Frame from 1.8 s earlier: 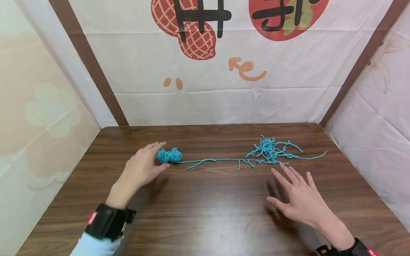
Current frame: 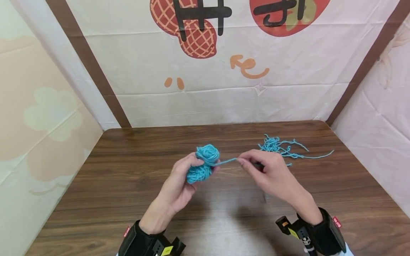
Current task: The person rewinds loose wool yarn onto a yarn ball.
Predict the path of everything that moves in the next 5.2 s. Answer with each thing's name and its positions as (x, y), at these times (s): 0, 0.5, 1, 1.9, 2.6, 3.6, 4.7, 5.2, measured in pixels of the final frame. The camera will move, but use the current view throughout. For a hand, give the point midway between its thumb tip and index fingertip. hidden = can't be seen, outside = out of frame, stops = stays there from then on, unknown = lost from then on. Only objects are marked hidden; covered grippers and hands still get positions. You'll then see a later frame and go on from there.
turquoise yarn ball: (204, 163) (209, 150) (200, 144) (223, 189) (213, 163) (215, 157) (234, 188) (221, 175)
left hand: (197, 156) (200, 148) (191, 147) (210, 189) (201, 167) (202, 158) (221, 188) (206, 179)
right hand: (230, 163) (236, 151) (214, 187) (225, 159) (236, 151) (219, 190) (235, 154) (243, 149)

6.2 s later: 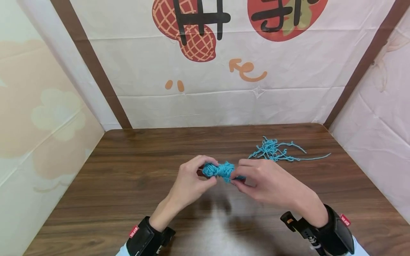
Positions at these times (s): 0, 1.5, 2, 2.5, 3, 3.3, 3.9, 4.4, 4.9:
turquoise yarn ball: (219, 171) (232, 210) (214, 172) (192, 145) (204, 153) (216, 171) (233, 204) (236, 208) (236, 211)
left hand: (208, 171) (217, 207) (203, 178) (181, 151) (192, 157) (205, 174) (218, 201) (221, 207) (221, 210)
right hand: (224, 185) (244, 149) (247, 151) (232, 181) (221, 198) (217, 192) (229, 166) (238, 156) (245, 150)

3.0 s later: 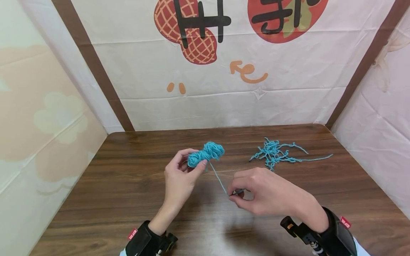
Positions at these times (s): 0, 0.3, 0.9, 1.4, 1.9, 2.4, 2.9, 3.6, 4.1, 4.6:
turquoise yarn ball: (206, 154) (218, 172) (236, 204) (238, 209) (239, 212) (225, 186) (208, 161) (226, 189) (233, 202) (238, 208)
left hand: (194, 158) (207, 175) (221, 202) (224, 208) (224, 210) (210, 190) (195, 165) (214, 191) (221, 204) (224, 209)
right hand: (224, 199) (220, 193) (231, 167) (240, 157) (247, 151) (251, 159) (243, 202) (237, 214) (235, 182) (238, 165)

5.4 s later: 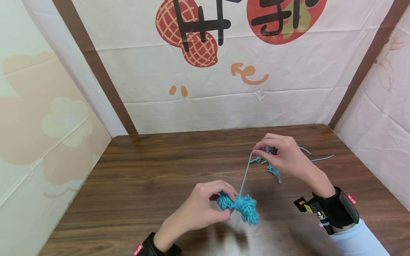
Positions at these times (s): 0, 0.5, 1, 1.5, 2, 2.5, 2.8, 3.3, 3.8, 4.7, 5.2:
turquoise yarn ball: (239, 206) (211, 146) (220, 159) (233, 186) (235, 192) (233, 189) (219, 167) (218, 170) (234, 198) (242, 211) (215, 172)
left hand: (222, 204) (198, 153) (208, 160) (219, 186) (221, 193) (218, 189) (206, 171) (206, 173) (222, 199) (231, 209) (210, 169)
right hand: (246, 153) (233, 172) (224, 179) (227, 167) (233, 161) (237, 169) (235, 182) (230, 195) (228, 185) (236, 173) (242, 172)

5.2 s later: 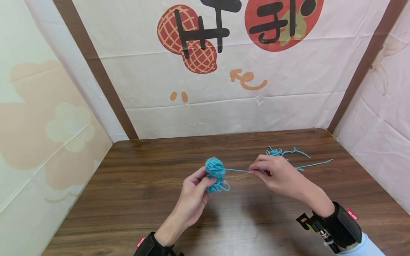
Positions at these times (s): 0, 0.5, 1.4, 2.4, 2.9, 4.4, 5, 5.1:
turquoise yarn ball: (215, 175) (225, 180) (223, 173) (242, 195) (244, 192) (223, 154) (229, 184) (229, 185)
left hand: (210, 173) (218, 181) (216, 167) (233, 193) (230, 194) (212, 157) (218, 183) (218, 185)
right hand: (242, 175) (229, 201) (227, 201) (236, 181) (235, 174) (220, 177) (223, 178) (224, 178)

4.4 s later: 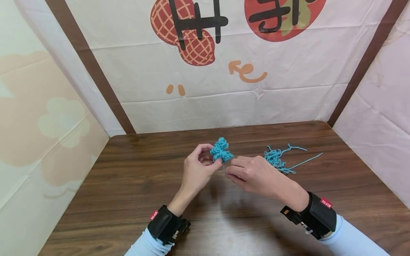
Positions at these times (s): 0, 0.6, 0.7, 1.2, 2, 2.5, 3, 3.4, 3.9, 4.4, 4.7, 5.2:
turquoise yarn ball: (221, 151) (227, 181) (227, 182) (232, 184) (232, 193) (232, 190) (211, 158) (218, 166) (229, 180) (234, 194) (237, 195) (238, 197)
left hand: (209, 155) (216, 181) (216, 183) (219, 186) (217, 194) (217, 191) (199, 162) (207, 171) (218, 184) (223, 194) (224, 196) (224, 198)
right hand: (218, 176) (221, 177) (222, 176) (228, 166) (236, 160) (242, 153) (233, 179) (223, 199) (225, 191) (229, 184) (232, 178) (234, 170)

